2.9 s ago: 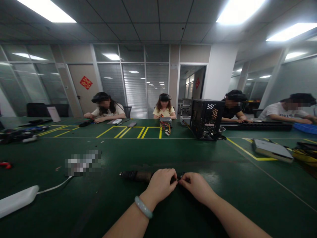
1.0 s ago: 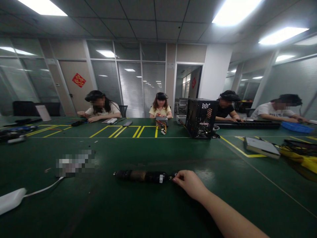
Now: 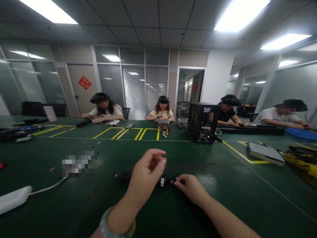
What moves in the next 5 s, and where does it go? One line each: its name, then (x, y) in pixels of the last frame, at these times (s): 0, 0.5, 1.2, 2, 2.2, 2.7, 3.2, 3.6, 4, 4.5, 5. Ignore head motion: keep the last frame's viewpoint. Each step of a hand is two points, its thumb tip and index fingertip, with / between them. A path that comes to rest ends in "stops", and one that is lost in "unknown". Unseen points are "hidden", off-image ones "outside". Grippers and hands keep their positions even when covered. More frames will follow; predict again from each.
left hand: (162, 165)/(162, 158) (170, 187)/(171, 180) (170, 185)/(171, 184) stops

